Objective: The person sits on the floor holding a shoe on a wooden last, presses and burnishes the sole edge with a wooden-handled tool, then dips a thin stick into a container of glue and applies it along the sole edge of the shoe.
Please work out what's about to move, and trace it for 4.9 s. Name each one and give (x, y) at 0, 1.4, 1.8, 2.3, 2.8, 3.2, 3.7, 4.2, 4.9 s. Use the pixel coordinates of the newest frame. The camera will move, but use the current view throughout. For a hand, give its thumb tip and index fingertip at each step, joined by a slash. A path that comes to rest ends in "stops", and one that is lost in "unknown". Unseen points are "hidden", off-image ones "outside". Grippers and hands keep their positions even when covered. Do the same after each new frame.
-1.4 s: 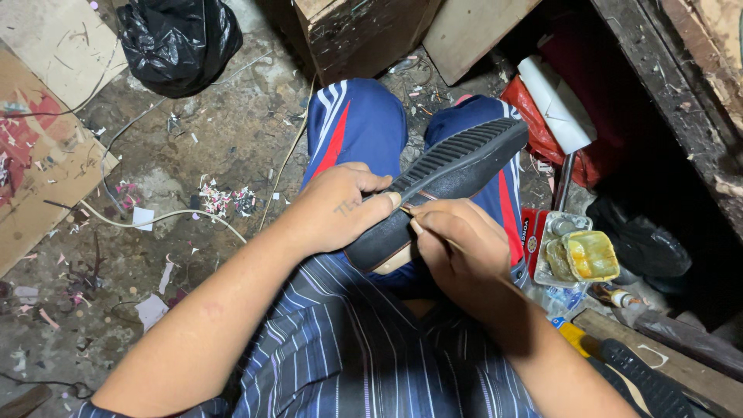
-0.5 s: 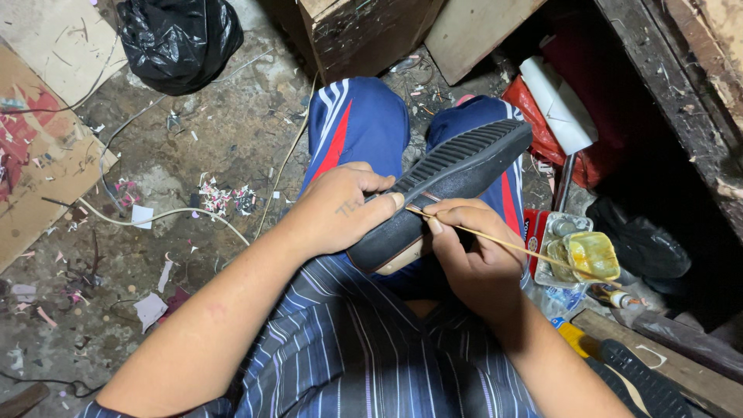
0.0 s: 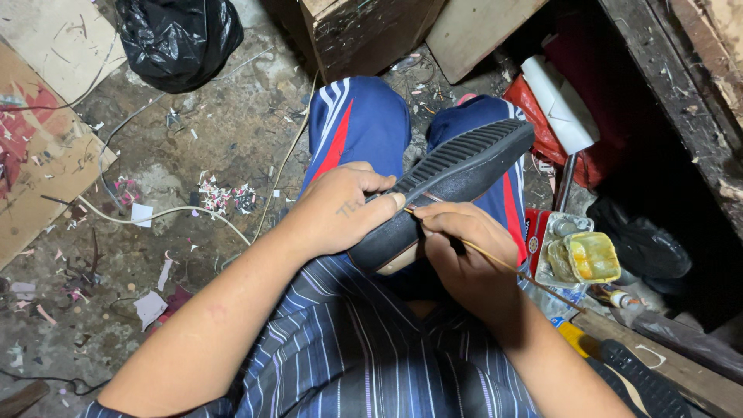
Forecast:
black shoe on a wooden last: (441, 193) (429, 205) (459, 201) (459, 201) (459, 201) (459, 201) (459, 201) (440, 190) (436, 188)
thin wooden stick: (499, 261) outside outside outside outside outside outside (540, 182) (511, 200)
left hand: (398, 203)/(391, 182) (398, 202)/(404, 187) (686, 123)/outside outside outside outside (496, 91)/(477, 96) (398, 194)/(392, 186) (395, 196)/(393, 184)
right hand: (434, 227)/(434, 220) outside outside outside outside outside (712, 158)/(716, 151) (457, 206)/(463, 191) (429, 210)/(432, 197)

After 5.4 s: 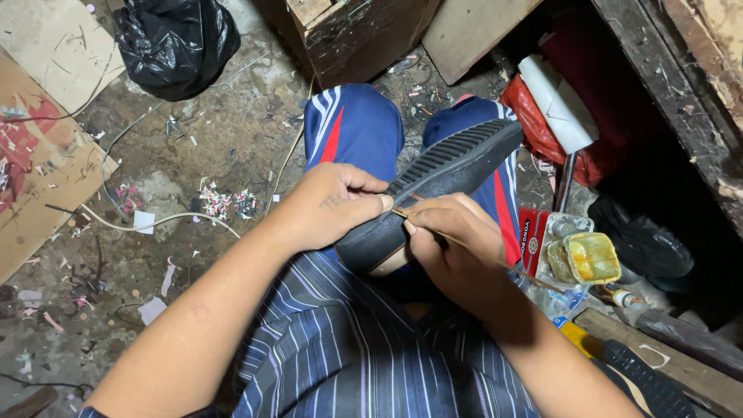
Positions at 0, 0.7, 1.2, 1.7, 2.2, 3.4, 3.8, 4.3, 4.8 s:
black shoe on a wooden last: (427, 194) (427, 193) (428, 193) (427, 192) (430, 187) (424, 206) (421, 206) (422, 204) (442, 186)
thin wooden stick: (485, 258) (474, 266) (469, 275) (471, 271) (571, 253) (604, 166) (584, 146) (599, 200) (655, 218)
left hand: (386, 204)/(385, 190) (387, 204)/(384, 188) (387, 204)/(385, 190) (385, 204)/(384, 191) (410, 245)/(382, 187) (400, 187)/(401, 187) (394, 190)/(399, 186) (395, 186)/(401, 183) (461, 251)/(423, 162)
right hand: (412, 225)/(414, 218) (410, 229)/(415, 223) (413, 231)/(418, 225) (413, 229)/(416, 225) (477, 214)/(491, 209) (532, 124)/(547, 115) (509, 104)/(518, 105) (497, 166)/(513, 160) (584, 184)/(590, 180)

